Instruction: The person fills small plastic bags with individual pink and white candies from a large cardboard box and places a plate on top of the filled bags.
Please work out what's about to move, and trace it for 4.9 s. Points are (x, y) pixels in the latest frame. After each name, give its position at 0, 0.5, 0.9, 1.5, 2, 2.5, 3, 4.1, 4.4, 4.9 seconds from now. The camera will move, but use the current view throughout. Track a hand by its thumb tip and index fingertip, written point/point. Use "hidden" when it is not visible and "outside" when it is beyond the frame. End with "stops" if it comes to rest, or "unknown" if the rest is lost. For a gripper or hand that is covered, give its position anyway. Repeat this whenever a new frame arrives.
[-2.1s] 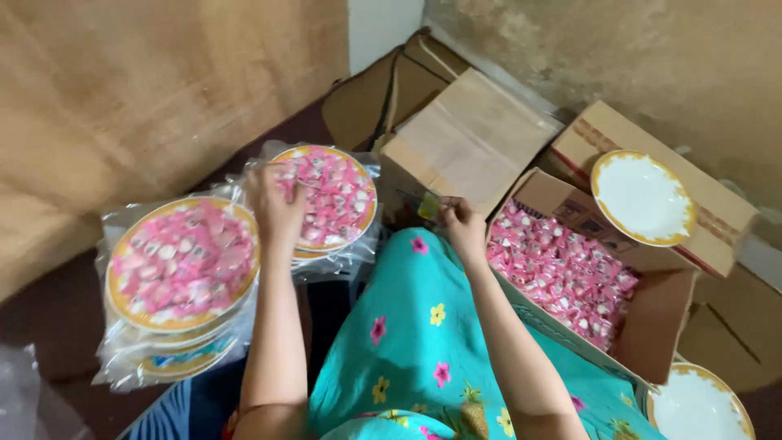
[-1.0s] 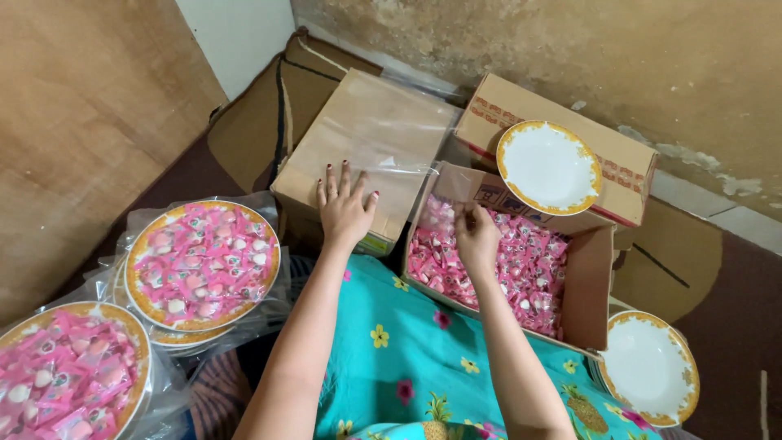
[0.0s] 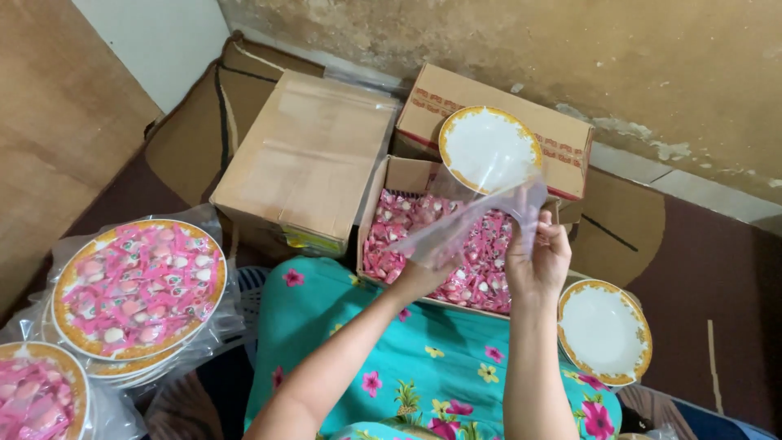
clear plastic bag: (474, 220) (439, 176) (459, 192) (469, 213) (466, 228) (468, 227) (464, 225) (469, 230) (476, 232) (469, 229)
left hand: (476, 255)/(473, 229) (410, 179)/(406, 179) (400, 172)/(381, 164) (430, 241)/(419, 211) (425, 250)/(403, 215) (423, 230)/(421, 207) (424, 231)/(423, 212) (425, 219)/(426, 216) (438, 259)/(443, 231) (431, 246)/(429, 228)
right hand: (540, 228)/(550, 218) (512, 241)/(504, 224) (499, 239)/(506, 231) (502, 254)/(512, 226) (496, 254)/(525, 227) (500, 258)/(519, 228) (496, 245)/(500, 241) (460, 243)/(460, 242) (480, 236)/(473, 247) (526, 227)/(527, 228)

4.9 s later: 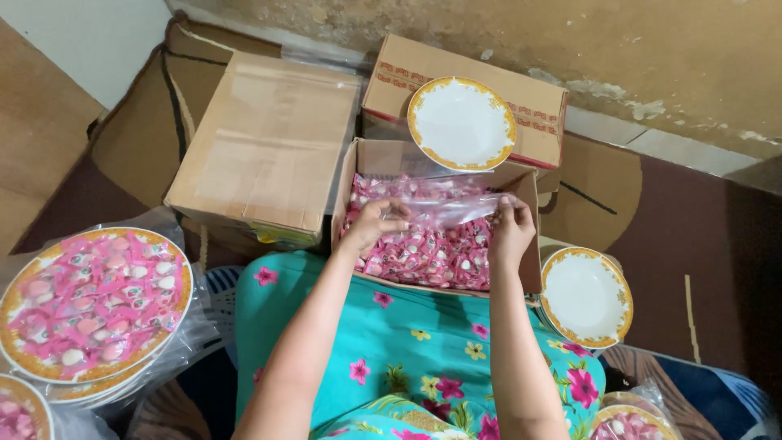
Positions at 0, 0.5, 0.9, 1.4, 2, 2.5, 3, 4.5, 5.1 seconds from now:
clear plastic bag: (447, 205) (390, 120) (416, 50) (430, 96) (424, 94) (427, 95) (431, 94) (440, 77) (474, 72)
white plate with gold rim: (462, 125) (462, 119) (470, 169) (467, 205) (471, 204) (455, 215) (465, 199) (471, 169) (464, 139)
left hand: (410, 225)/(407, 206) (346, 85)/(339, 90) (397, 94)/(393, 86) (425, 152)/(425, 142) (412, 141)/(413, 142) (423, 153)/(421, 146) (422, 174)/(424, 153) (433, 131)/(447, 118) (401, 108)/(399, 97)
right hand: (506, 198)/(507, 199) (480, 150)/(488, 156) (510, 193)/(517, 183) (515, 220)/(519, 208) (520, 222)/(524, 209) (505, 225)/(508, 215) (508, 219)/(514, 209) (515, 199)/(502, 178) (479, 181)/(489, 168)

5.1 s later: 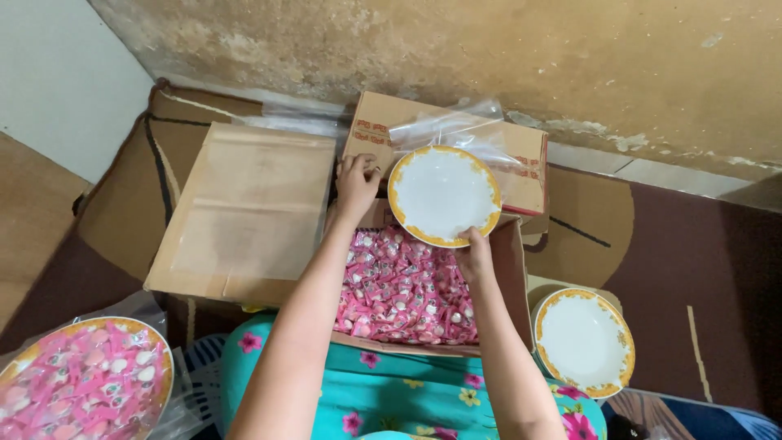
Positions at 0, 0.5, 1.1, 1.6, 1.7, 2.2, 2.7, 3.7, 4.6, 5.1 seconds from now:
small handful of pink wrapped candies: hidden hidden hidden hidden (475, 316) (466, 233) (440, 195) (440, 195) (440, 195) hidden
small handful of pink wrapped candies: hidden hidden hidden hidden hidden hidden hidden (454, 312) (467, 228) hidden
left hand: (377, 171)/(375, 160) (386, 247)/(389, 246) (389, 312)/(394, 288) (384, 297)/(380, 287) (382, 293)/(378, 283) (387, 287)/(393, 287) (425, 199)/(410, 181) (377, 299)/(390, 294) (387, 294)/(388, 282) (426, 237)/(433, 216)
right hand: (464, 235)/(473, 219) (490, 226)/(488, 224) (457, 323)/(446, 306) (477, 316)/(475, 299) (480, 317)/(472, 299) (511, 226)/(488, 207) (518, 276)/(501, 258) (460, 311)/(456, 295) (483, 228)/(483, 233) (478, 263)/(479, 264)

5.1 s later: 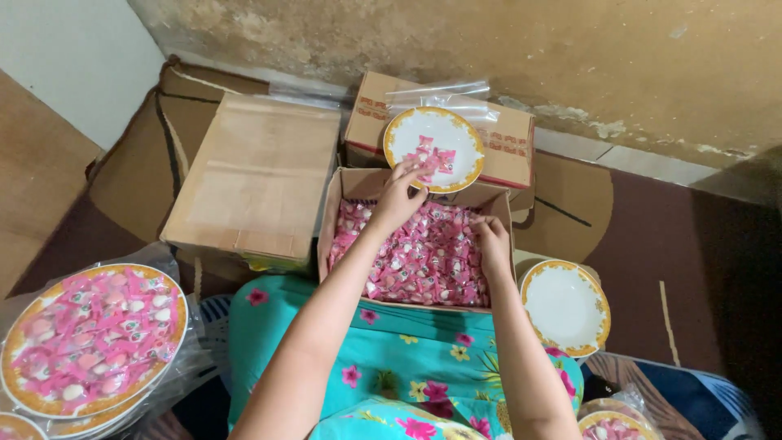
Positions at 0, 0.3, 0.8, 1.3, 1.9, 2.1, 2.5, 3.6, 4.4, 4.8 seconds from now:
left hand: (426, 192)/(433, 172) (397, 274)/(405, 250) (383, 262)/(382, 249) (378, 256)/(383, 242) (385, 255)/(385, 244) (385, 248)/(381, 241) (386, 245)/(391, 237) (377, 265)/(379, 262) (376, 248)/(375, 247) (382, 244)/(379, 244)
right hand: (472, 221)/(473, 222) (440, 291)/(440, 262) (446, 264)/(453, 255) (465, 253)/(467, 259) (464, 258)/(466, 249) (462, 253)/(466, 236) (460, 181)/(476, 154) (448, 292)/(445, 281) (493, 257)/(479, 269) (477, 231)/(473, 221)

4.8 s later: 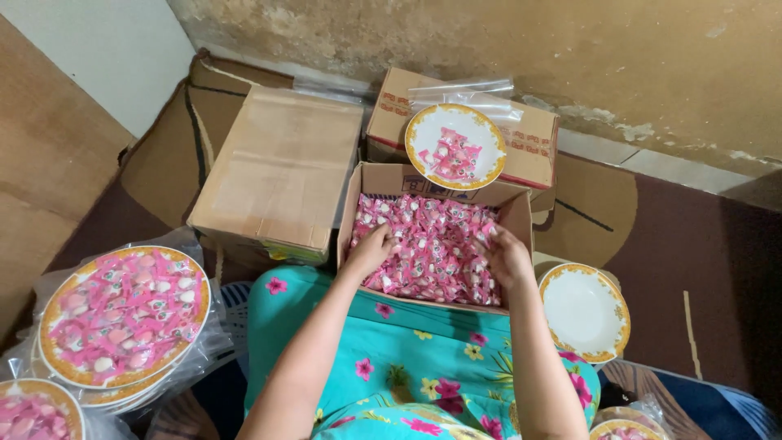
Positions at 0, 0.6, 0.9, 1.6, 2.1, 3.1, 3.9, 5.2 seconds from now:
left hand: (397, 244)/(393, 243) (426, 180)/(420, 186) (413, 174)/(402, 159) (384, 264)/(392, 250) (383, 258)/(387, 241) (429, 200)/(438, 197) (388, 260)/(397, 242) (443, 163)/(446, 146)
right hand: (493, 233)/(489, 223) (493, 222)/(494, 216) (481, 262)/(484, 258) (468, 284)/(470, 268) (486, 268)/(488, 253) (501, 216)/(504, 210) (461, 284)/(461, 265) (487, 172)/(501, 147)

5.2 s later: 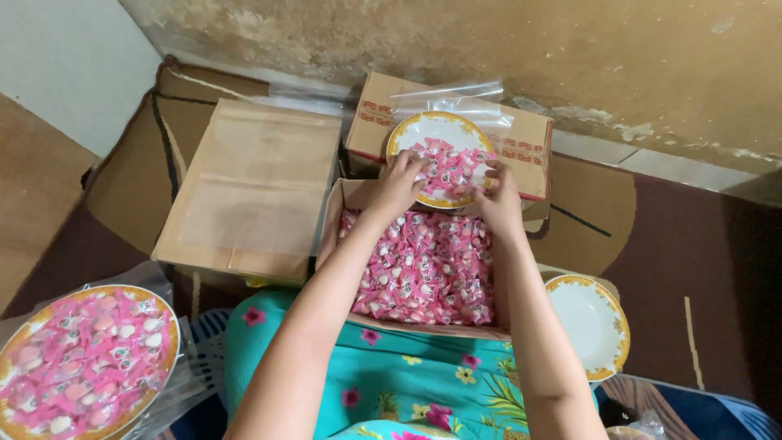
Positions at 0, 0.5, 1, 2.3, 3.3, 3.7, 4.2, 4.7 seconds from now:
left hand: (427, 181)/(430, 163) (409, 159)/(404, 148) (408, 151)/(409, 123) (404, 162)/(412, 137) (385, 286)/(383, 276) (381, 267)/(380, 269) (379, 294)/(380, 267) (441, 179)/(424, 149)
right hand: (473, 192)/(488, 163) (429, 175)/(441, 154) (414, 172)/(419, 154) (443, 168)/(443, 139) (456, 301)/(454, 287) (468, 293)/(478, 267) (494, 184)/(499, 173) (480, 262)/(484, 255)

